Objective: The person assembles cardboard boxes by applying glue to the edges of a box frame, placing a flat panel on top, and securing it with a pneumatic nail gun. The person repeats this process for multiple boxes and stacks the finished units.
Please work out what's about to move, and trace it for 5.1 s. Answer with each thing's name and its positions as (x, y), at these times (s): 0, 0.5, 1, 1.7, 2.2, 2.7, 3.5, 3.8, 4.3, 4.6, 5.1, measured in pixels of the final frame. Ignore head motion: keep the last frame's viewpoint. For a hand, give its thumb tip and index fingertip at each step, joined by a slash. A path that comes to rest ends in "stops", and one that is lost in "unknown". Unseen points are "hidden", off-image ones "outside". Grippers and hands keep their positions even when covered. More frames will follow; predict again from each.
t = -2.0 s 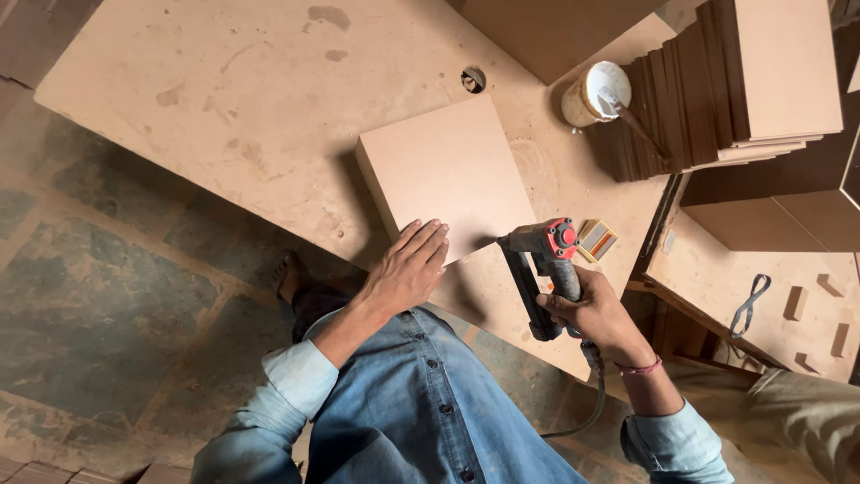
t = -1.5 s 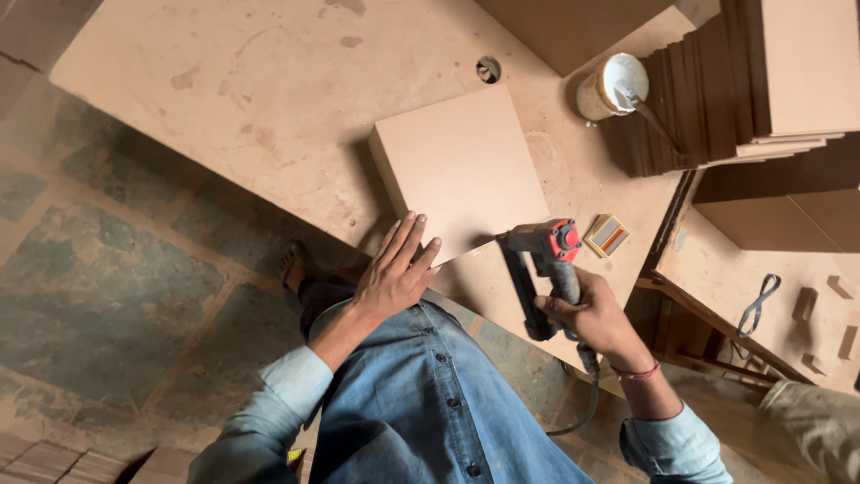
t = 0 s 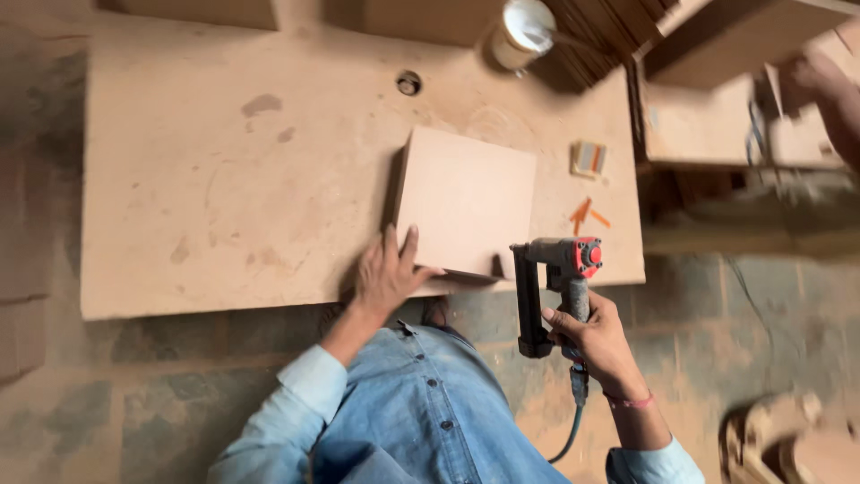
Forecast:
pneumatic nail gun: (556, 285) (568, 328) (552, 326) (517, 323) (466, 318) (591, 288) (540, 180) (523, 164) stops
closed brown board box: (465, 204) (470, 217) (470, 217) (462, 216) (459, 214) (469, 219) (433, 270) (424, 266) outside outside outside
left hand: (443, 271)/(415, 218) (428, 290)/(420, 255) (420, 287)/(419, 259) (416, 283)/(422, 257) (389, 293)/(423, 260) (411, 247)/(394, 205) (362, 267)/(320, 249) (379, 323)/(356, 301) (229, 120)/(149, 44) outside outside
right hand: (546, 312)/(548, 298) (555, 353)/(558, 340) (540, 352)/(549, 348) (504, 352)/(514, 342) (461, 352)/(468, 336) (578, 303)/(582, 303) (512, 219)/(519, 191) (481, 221)/(466, 211) outside outside outside

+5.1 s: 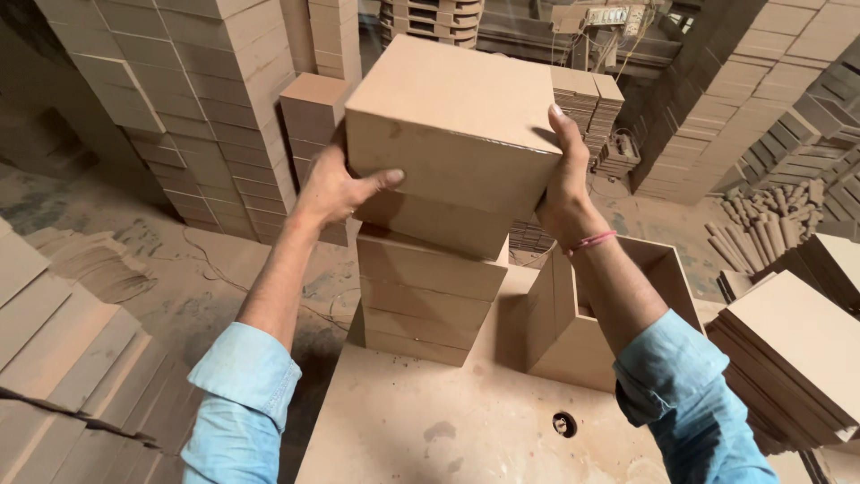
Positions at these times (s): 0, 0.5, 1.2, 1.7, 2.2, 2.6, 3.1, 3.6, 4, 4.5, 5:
closed brown board box: (454, 121) (462, 116) (459, 118) (451, 119) (443, 122) (437, 124) (424, 128) stops
closed brown board box: (437, 226) (437, 226) (437, 226) (433, 222) (427, 230) (421, 227) (417, 219) stops
open square box frame: (625, 289) (625, 289) (625, 289) (625, 289) (625, 289) (625, 289) (626, 290) (628, 292) (625, 290) (622, 289) (601, 289)
left hand: (405, 178)/(379, 125) (420, 193)/(375, 134) (405, 183)/(382, 150) (408, 244)/(374, 202) (396, 246)/(358, 225) (396, 246)/(358, 217) (362, 358)/(354, 344) (478, 437)/(468, 419) (559, 375)/(519, 321) (589, 332)/(552, 286) (568, 314)/(570, 300)
right hand: (558, 114)/(526, 128) (514, 198)/(527, 172) (509, 205)/(521, 183) (476, 252)/(505, 205) (478, 256)/(497, 221) (479, 261)/(507, 219) (577, 341)/(596, 324) (589, 337)/(590, 323) (547, 318)/(578, 321) (550, 318)/(576, 329) (567, 310)/(595, 325)

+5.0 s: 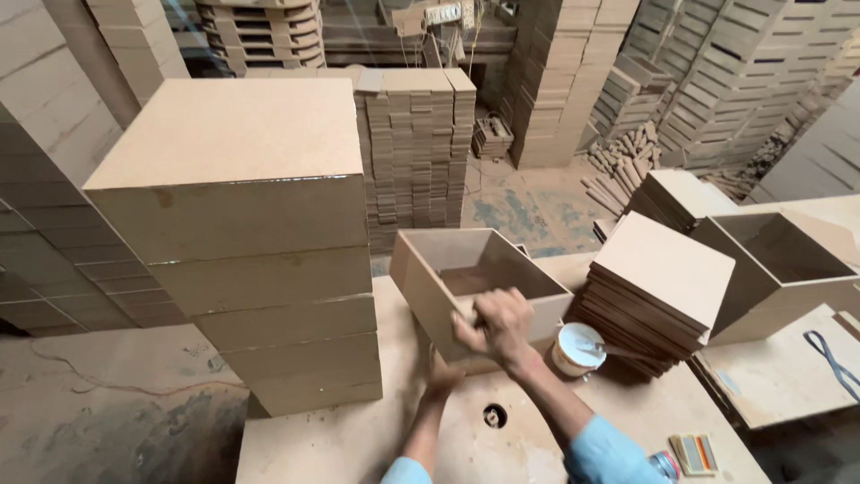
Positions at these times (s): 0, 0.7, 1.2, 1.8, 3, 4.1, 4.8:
open square box frame: (481, 285) outside outside outside outside outside outside
glue spatula: (615, 351) (615, 351) (606, 353) (606, 370) outside outside outside
left hand: (462, 315)/(464, 299) outside outside outside outside outside outside
right hand: (454, 317)/(483, 322) (581, 415)/(579, 411) (610, 354)/(604, 336) (611, 378)/(608, 383) outside outside outside

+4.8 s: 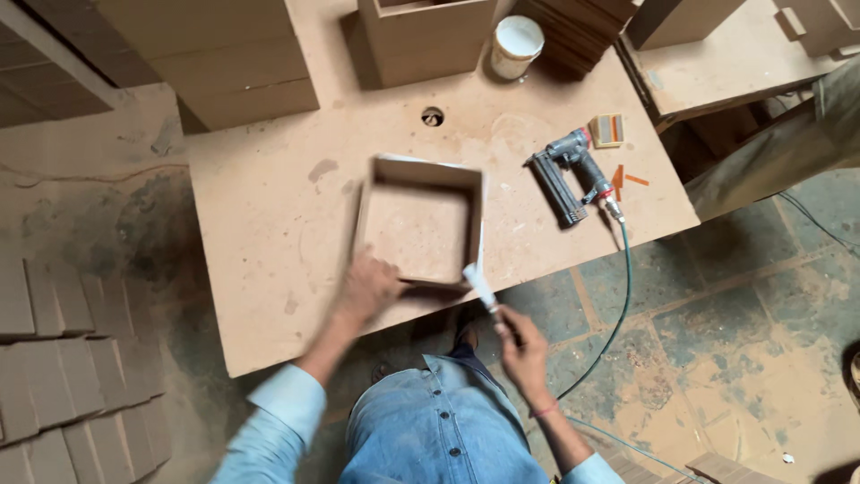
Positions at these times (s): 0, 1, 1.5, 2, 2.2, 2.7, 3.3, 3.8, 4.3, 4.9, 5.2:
open square box frame: (422, 225) (435, 221) (440, 221) (440, 221) (440, 221) (440, 221) (440, 221) (440, 221) (440, 221) (440, 221) hidden
glue spatula: (486, 296) (556, 261) (458, 298) (560, 278) (583, 204) (537, 33) (553, 44) stops
flat square board panel: outside outside outside outside outside outside outside (555, 47) (441, 200) (439, 213) (437, 214)
left hand: (410, 285)/(394, 274) (416, 279)/(407, 257) (384, 283)/(372, 270) (350, 308)/(340, 296) (359, 296)/(351, 286) (351, 279)/(344, 273) (364, 270)/(354, 254) (460, 249)/(402, 195) (428, 277)/(399, 247) (429, 280)/(396, 250) (426, 281)/(397, 255)
right hand: (498, 321)/(500, 302) (554, 287)/(560, 264) (472, 339)/(467, 294) (569, 304)/(568, 277) (592, 227)/(593, 201) (528, 36)/(529, 41) outside (634, 84)/(637, 80) (505, 206)/(502, 186) (494, 207)/(494, 190) (491, 210)/(496, 192)

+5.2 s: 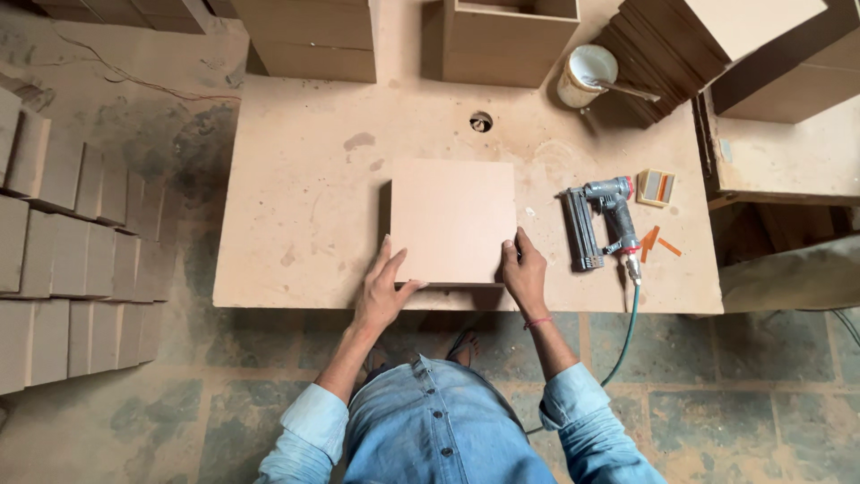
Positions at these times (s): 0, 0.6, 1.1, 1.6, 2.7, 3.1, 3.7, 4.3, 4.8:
pneumatic nail gun: (599, 221) (599, 221) (599, 221) (598, 221) (554, 317) (518, 319) (480, 319) (447, 316) (565, 336)
left hand: (422, 283)/(403, 249) (405, 288)/(392, 258) (397, 290)/(385, 261) (401, 290)/(387, 263) (423, 293)/(409, 264) (415, 290)/(409, 261) (407, 290)/(412, 264) (388, 297)/(412, 264) (495, 227)/(482, 196)
right hand: (507, 235)/(518, 219) (513, 293)/(510, 280) (544, 277)/(540, 262) (609, 225)/(627, 214) (544, 343)/(552, 329) (510, 345)/(520, 332) (470, 345)/(486, 337) (439, 345)/(450, 323) (552, 360)/(560, 341)

